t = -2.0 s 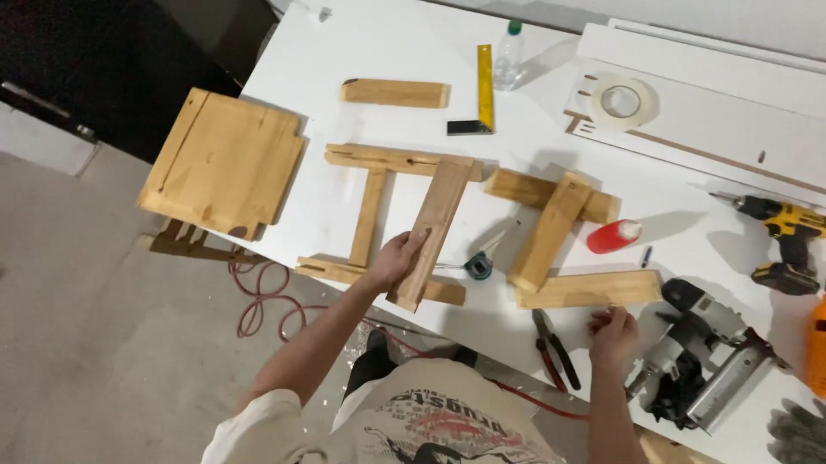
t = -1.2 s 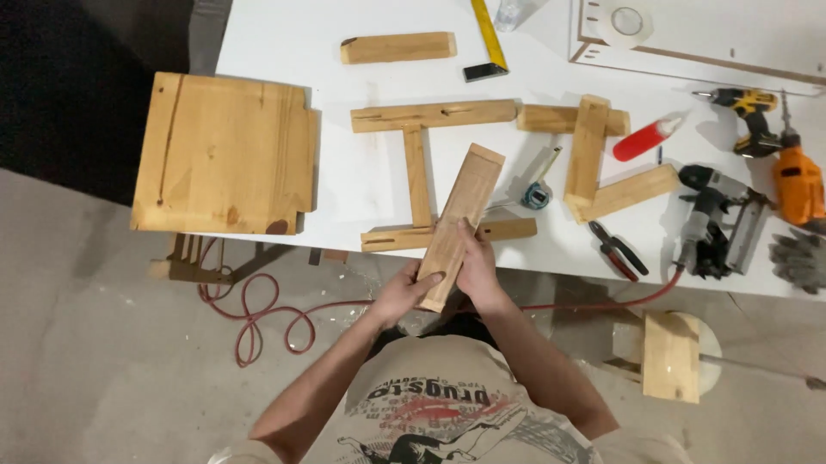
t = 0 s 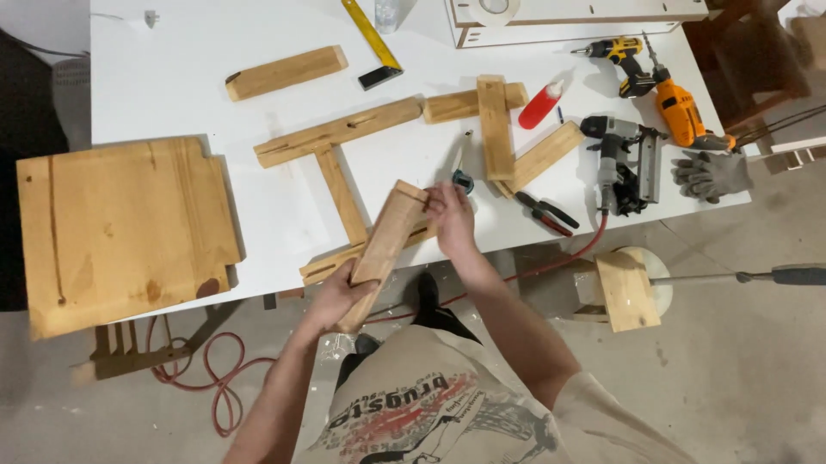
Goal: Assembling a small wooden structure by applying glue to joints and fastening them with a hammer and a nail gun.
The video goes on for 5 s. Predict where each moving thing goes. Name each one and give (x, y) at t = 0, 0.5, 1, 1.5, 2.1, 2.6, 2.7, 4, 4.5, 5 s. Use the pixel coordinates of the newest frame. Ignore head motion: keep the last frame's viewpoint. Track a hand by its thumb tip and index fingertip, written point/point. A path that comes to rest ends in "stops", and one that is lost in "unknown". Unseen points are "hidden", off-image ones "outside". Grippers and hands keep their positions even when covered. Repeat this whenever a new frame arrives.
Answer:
darker brown wooden rail: (381, 255) (319, 217) (343, 182) (341, 186) (313, 224) (363, 167) (358, 171) (323, 206) (330, 195) (334, 193)
yellow pine rail with tenons: (470, 103) (470, 103) (470, 103) (476, 99) (472, 87) (389, 168) (381, 173) (333, 203) (341, 192) (345, 191)
yellow pine rail with small knot: (496, 128) (496, 120) (530, 148) (532, 150) stops
left hand: (383, 282)/(370, 267) (341, 233)/(328, 230) (368, 194)/(347, 191) (369, 198)/(347, 197) (343, 227)/(317, 232) (396, 200)/(364, 185) (403, 207)/(365, 185) (340, 243)/(314, 208) (354, 233)/(322, 198) (357, 230)/(326, 196)
right hand: (444, 176)/(439, 184) (479, 138)/(502, 135) (526, 172)/(552, 155) (469, 122)/(465, 100) (471, 106)/(456, 86) (410, 175)/(381, 189) (400, 183)/(373, 197) (332, 229)/(341, 205) (339, 216)/(342, 194) (340, 213)/(343, 194)

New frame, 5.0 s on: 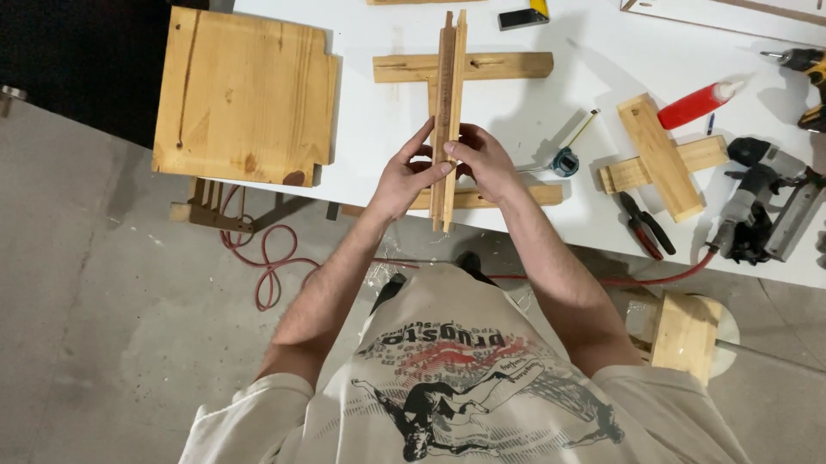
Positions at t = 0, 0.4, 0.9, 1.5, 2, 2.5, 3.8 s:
yellow pine rail with tenons: (454, 121) (456, 121) (452, 123) (453, 134) (456, 129) (455, 128) (455, 139)
left hand: (451, 166)/(431, 122) (453, 169)/(432, 118) (444, 177)/(426, 123) (444, 196)/(430, 136) (448, 186)/(433, 129) (448, 176)/(431, 124) (450, 177)/(436, 135)
right hand: (441, 143)/(447, 125) (443, 147)/(448, 125) (437, 155)/(449, 130) (437, 160)/(450, 136) (437, 150)/(446, 138) (438, 143)/(445, 141) (439, 154)/(449, 146)

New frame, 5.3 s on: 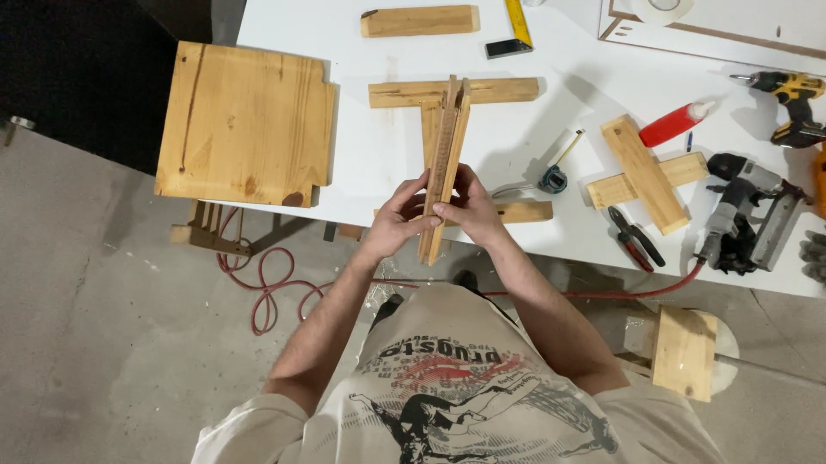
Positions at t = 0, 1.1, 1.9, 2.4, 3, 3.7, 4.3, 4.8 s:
darker brown wooden rail: (438, 168) (421, 168) (422, 167) (414, 175) (434, 172) (434, 166) stops
left hand: (441, 227)/(429, 172) (417, 210)/(412, 170) (427, 204)/(410, 155) (424, 187)/(408, 175) (428, 190)/(425, 153) (446, 168)/(429, 140) (451, 163)/(434, 140) (453, 168)/(436, 142)
right hand: (431, 210)/(441, 169) (437, 198)/(440, 169) (435, 188)/(442, 165) (437, 192)/(444, 172) (432, 200)/(440, 171) (433, 187)/(437, 174) stops

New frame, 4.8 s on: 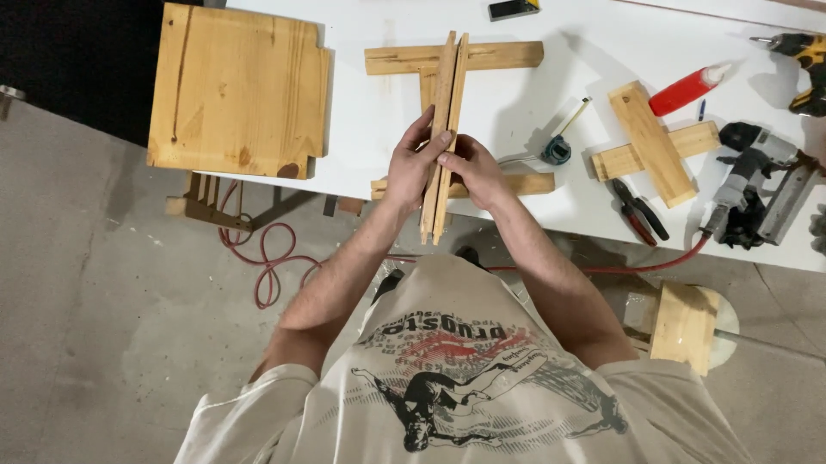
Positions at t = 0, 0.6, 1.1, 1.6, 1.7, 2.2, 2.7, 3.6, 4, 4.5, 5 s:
darker brown wooden rail: (438, 134) (438, 135) (434, 135) (353, 87) (377, 95) (461, 143) (443, 132) (450, 113) (447, 117) stops
yellow pine rail with tenons: (450, 137) (451, 138) (448, 140) (475, 131) (467, 128) (519, 106) (480, 107) (463, 117) (460, 121) stops
left hand: (451, 133)/(434, 107) (450, 138)/(432, 106) (445, 153)/(430, 114) (369, 83)/(318, 73) (396, 88)/(348, 78) (450, 212)/(448, 130) (455, 144)/(438, 117) (440, 121)/(440, 103) (437, 122)/(438, 107) (432, 127)/(433, 107) (428, 137)/(432, 108)
right hand: (434, 151)/(439, 143) (434, 156)/(440, 141) (430, 175)/(439, 139) (469, 140)/(464, 129) (460, 135)/(451, 125) (496, 116)/(463, 103) (457, 117)/(467, 107) (443, 123)/(448, 120) (445, 125)/(458, 121) (441, 136)/(446, 119) (438, 144)/(454, 113)

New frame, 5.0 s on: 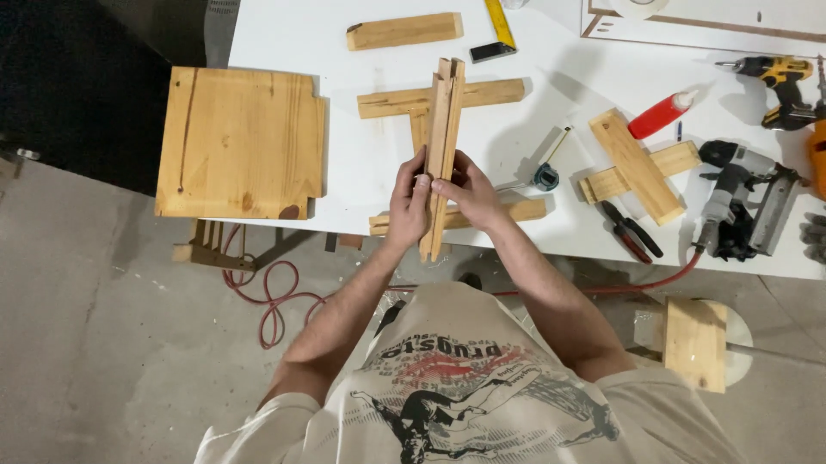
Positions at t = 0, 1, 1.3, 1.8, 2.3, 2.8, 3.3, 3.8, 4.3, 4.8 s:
darker brown wooden rail: (435, 157) (433, 157) (435, 159) (437, 161) (439, 161) (439, 164) (438, 167) (439, 166) (418, 169) (380, 172)
yellow pine rail with tenons: (448, 160) (446, 165) (450, 164) (451, 165) (454, 164) (453, 170) (452, 172) (454, 171) (466, 163) (533, 130)
left hand: (420, 175)/(422, 148) (449, 147)/(436, 133) (451, 164)/(429, 132) (453, 178)/(429, 134) (456, 180)/(432, 134) (455, 169)/(433, 138) (457, 165)/(433, 143) (456, 157)/(436, 143) (409, 144)/(438, 148) (370, 155)/(386, 158)
right hand: (430, 181)/(444, 150) (429, 181)/(439, 164) (430, 183)/(438, 160) (432, 198)/(440, 169) (435, 196)/(443, 167) (433, 187)/(445, 160) (437, 185)/(440, 165) (437, 179)/(442, 161) (462, 159)/(465, 161) (520, 129)/(532, 129)

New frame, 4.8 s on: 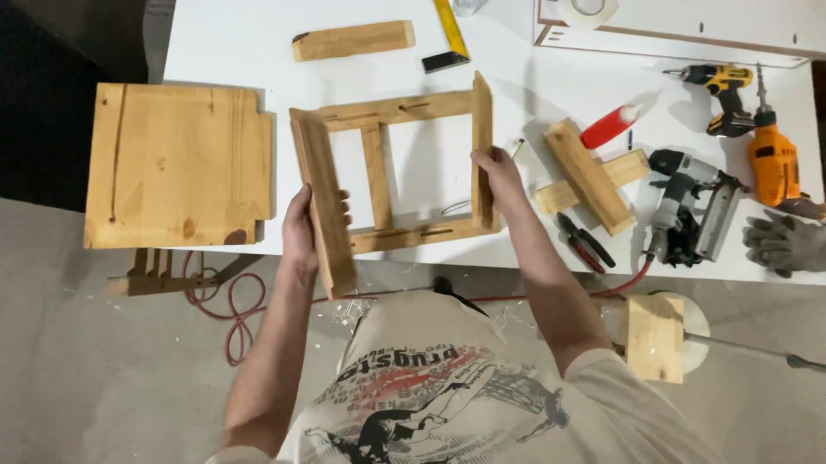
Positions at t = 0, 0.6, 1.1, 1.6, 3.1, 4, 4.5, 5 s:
darker brown wooden rail: (323, 202) (295, 259) (298, 257) (411, 199) (456, 183) (246, 281) (316, 231) (338, 221)
yellow pine rail with tenons: (481, 151) (514, 67) stops
red glue bottle: (607, 126) (607, 126) (607, 126) (607, 126) (605, 133) (585, 168) (505, 271) (507, 299)
left hand: (309, 188)/(330, 186) (283, 242)/(265, 244) (291, 256)/(274, 255) (401, 228)/(404, 221) (476, 197)/(458, 195) (288, 277)/(274, 266) (320, 257)/(318, 238) (334, 251)/(336, 235)
right hand: (468, 151)/(483, 148) (500, 78)/(526, 66) (465, 113)/(458, 125) (410, 239)/(426, 202) (582, 150)/(627, 136) (612, 172)/(605, 152) (526, 258)/(517, 244) (526, 286)/(524, 271)

